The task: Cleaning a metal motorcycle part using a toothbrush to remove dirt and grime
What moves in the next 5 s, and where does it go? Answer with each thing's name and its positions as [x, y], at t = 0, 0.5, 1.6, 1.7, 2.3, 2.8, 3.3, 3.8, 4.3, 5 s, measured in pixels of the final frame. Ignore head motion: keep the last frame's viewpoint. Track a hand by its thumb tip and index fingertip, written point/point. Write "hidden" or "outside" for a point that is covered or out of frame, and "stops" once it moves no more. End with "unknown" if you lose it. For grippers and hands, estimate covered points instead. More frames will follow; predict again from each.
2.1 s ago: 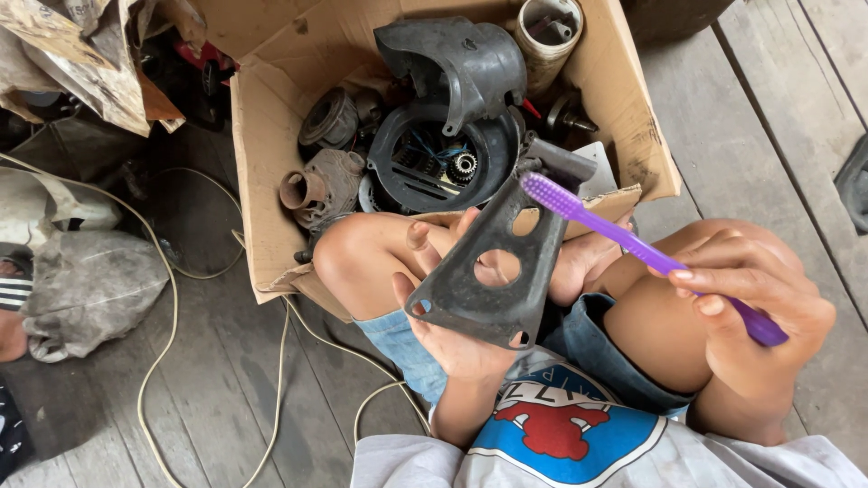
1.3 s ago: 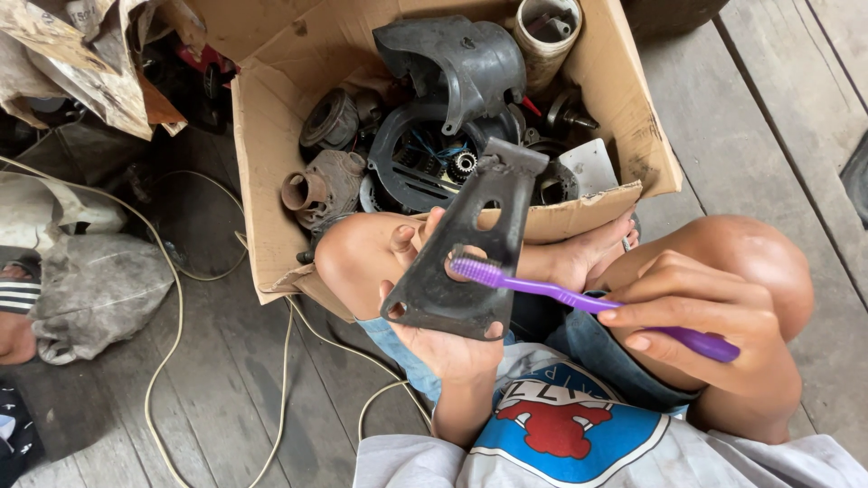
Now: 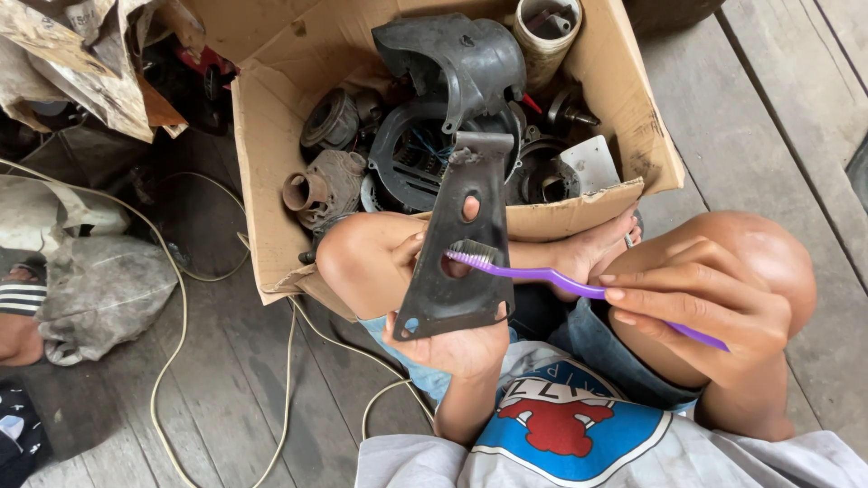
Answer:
dark triangular metal bracket: [464, 244] [475, 253] [476, 253] [469, 249] [482, 255] [494, 280] [487, 276] [493, 241] [495, 220] [500, 219]
purple toothbrush: [586, 290] [580, 299] [580, 303] [577, 310] [596, 311] [596, 319] [604, 316] [587, 290] [580, 269] [576, 272]
left hand: [387, 317]/[421, 229] [398, 339]/[441, 270] [393, 333]/[438, 273] [396, 336]/[433, 272] [401, 341]/[444, 279] [397, 370]/[441, 296] [401, 353]/[445, 305] [427, 314]/[459, 279] [424, 292]/[458, 254] [343, 258]/[382, 221]
right hand: [622, 312]/[616, 295] [667, 335]/[623, 315] [608, 341]/[595, 301] [595, 349]/[584, 312] [619, 333]/[613, 323] [651, 343]/[624, 331] [652, 343]/[622, 325] [639, 320]/[618, 314] [641, 302]/[609, 300] [640, 307]/[600, 300]

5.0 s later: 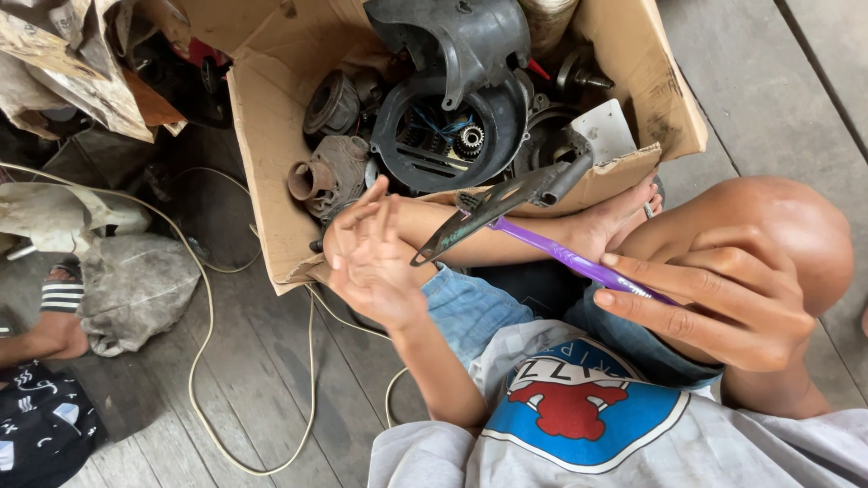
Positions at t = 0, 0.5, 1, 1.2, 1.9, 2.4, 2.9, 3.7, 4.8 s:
dark triangular metal bracket: [494, 209] [476, 220] [508, 221] [508, 233] [492, 221] [487, 223] [495, 207] [489, 189] [498, 205]
purple toothbrush: [576, 262] [566, 272] [591, 279] [595, 284] [581, 271] [580, 270] [585, 266] [587, 258] [590, 266]
left hand: [338, 255]/[377, 213] [396, 263]/[455, 167] [481, 273]/[534, 200] [475, 276]/[534, 198] [456, 258]/[521, 182] [442, 284]/[456, 199] [462, 356]/[480, 256] [489, 295]/[486, 316] [504, 259]/[419, 227]
right hand: [645, 298]/[603, 291] [614, 293]/[580, 293] [651, 305]/[616, 302] [656, 315]/[621, 306] [648, 289]/[602, 292] [637, 286]/[595, 288] [635, 285]/[593, 282] [664, 293]/[613, 284] [687, 309]/[622, 297]

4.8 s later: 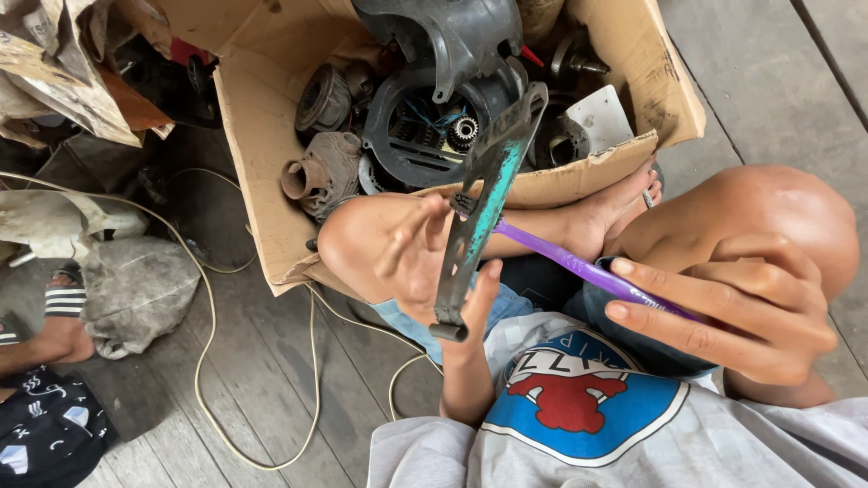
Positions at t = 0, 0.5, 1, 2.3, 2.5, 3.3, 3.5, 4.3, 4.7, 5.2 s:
dark triangular metal bracket: [486, 206] [483, 210] [481, 207] [426, 221] [491, 223] [508, 236] [494, 248] [477, 253] [480, 246] [484, 246]
purple toothbrush: [580, 267] [583, 266] [579, 265] [644, 284] [642, 220] [595, 299] [629, 257] [624, 244] [577, 314] [577, 328]
left hand: [494, 261]/[407, 232] [460, 242]/[469, 186] [517, 302]/[427, 189] [385, 326]/[365, 183] [451, 328]/[443, 174] [456, 333]/[416, 197] [444, 354]/[407, 227] [429, 363]/[387, 240] [554, 283]/[463, 266] [432, 348]/[400, 222]
right hand: [679, 310]/[614, 298] [669, 305]/[614, 297] [672, 286]/[609, 287] [710, 334]/[685, 298] [665, 281]/[675, 229] [630, 322]/[614, 288] [674, 293]/[661, 264] [653, 301]/[646, 258] [624, 369]/[605, 315] [630, 346]/[602, 320]

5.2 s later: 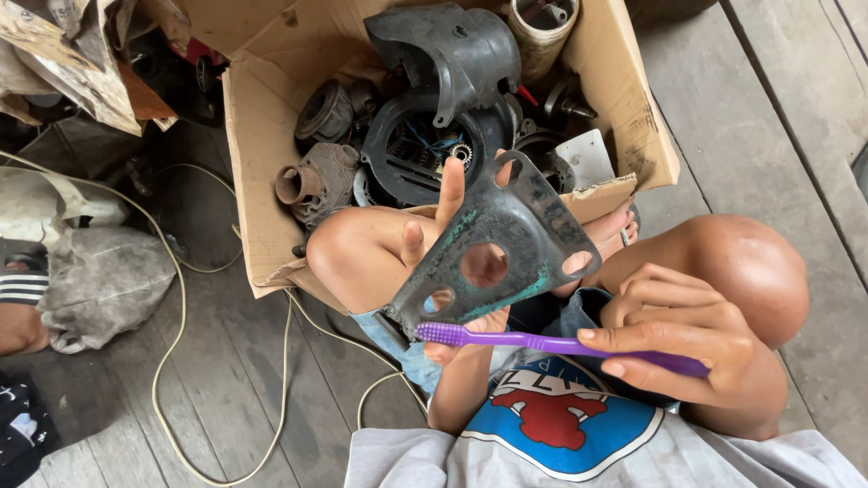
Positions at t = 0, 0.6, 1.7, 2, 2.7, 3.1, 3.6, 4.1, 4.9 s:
dark triangular metal bracket: [484, 258] [465, 265] [464, 270] [465, 259] [474, 266] [467, 274] [462, 284] [518, 313] [437, 262]
purple toothbrush: [562, 346] [582, 297] [577, 336] [577, 321] [593, 322] [591, 341] [584, 350] [586, 349] [578, 299]
left hand: [426, 351]/[408, 227] [384, 359]/[381, 235] [408, 353]/[437, 269] [416, 346]/[446, 266] [403, 344]/[452, 257] [389, 344]/[447, 266] [418, 385]/[452, 287] [453, 395]/[463, 310] [363, 341]/[346, 245]
right hand: [610, 365]/[585, 340] [631, 324]/[611, 298] [616, 382]/[598, 337] [618, 355]/[601, 322] [708, 398]/[597, 339] [681, 408]/[592, 356] [655, 402]/[587, 366] [646, 389]/[591, 363] [611, 344]/[576, 313]

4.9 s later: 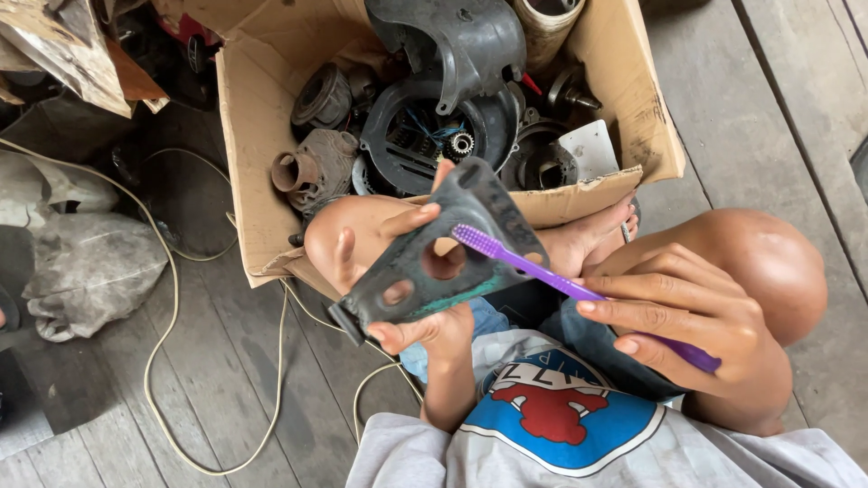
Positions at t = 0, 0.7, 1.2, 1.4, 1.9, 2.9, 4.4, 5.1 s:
dark triangular metal bracket: [441, 256] [430, 263] [393, 267] [416, 267] [442, 257] [474, 258] [466, 262] [454, 268]
purple toothbrush: [586, 296] [557, 323] [553, 290] [549, 338] [555, 319] [560, 316] [574, 282] [566, 308]
left hand: [365, 337]/[347, 238] [366, 364]/[323, 271] [333, 349]/[340, 271] [350, 347]/[364, 266] [373, 349]/[395, 249] [397, 351]/[429, 232] [383, 337]/[437, 232] [376, 347]/[417, 276]
right hand: [620, 341]/[584, 309] [607, 372]/[558, 335] [589, 340]/[553, 306] [593, 382]/[542, 349] [596, 363]/[561, 326] [607, 347]/[578, 302] [608, 327]/[590, 280] [608, 339]/[586, 294]

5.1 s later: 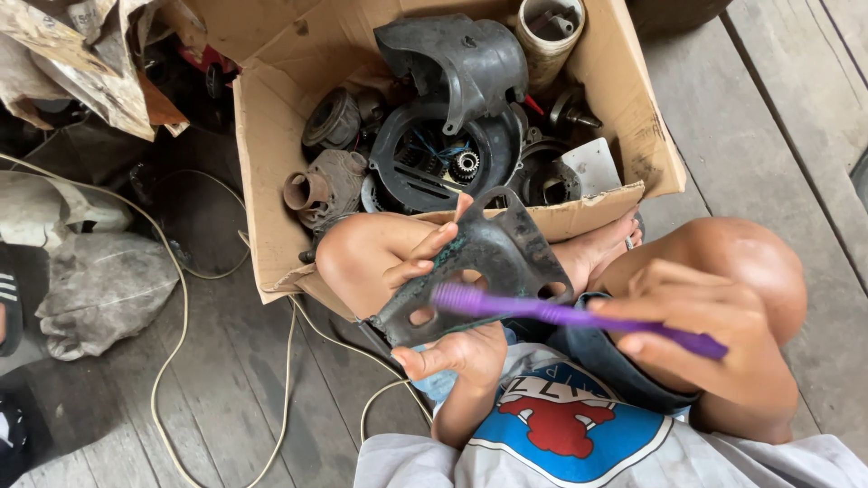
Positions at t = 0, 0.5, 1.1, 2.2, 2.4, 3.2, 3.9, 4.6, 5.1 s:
purple toothbrush: [578, 317] [581, 286] [541, 341] [540, 337] [563, 285] [570, 285] [583, 311] [586, 322] [584, 335]
left hand: [391, 357]/[430, 287] [386, 353]/[431, 267] [384, 351]/[427, 269] [380, 347]/[417, 266] [380, 345]/[417, 262] [380, 348]/[418, 257] [384, 351]/[429, 256] [384, 360]/[428, 263] [386, 357]/[432, 263]
right hand: [619, 347]/[596, 303] [621, 327]/[601, 287] [591, 374]/[553, 330] [593, 371]/[556, 326] [601, 336]/[584, 292] [617, 336]/[577, 290] [618, 342]/[584, 303] [637, 348]/[588, 331] [633, 369]/[584, 360]

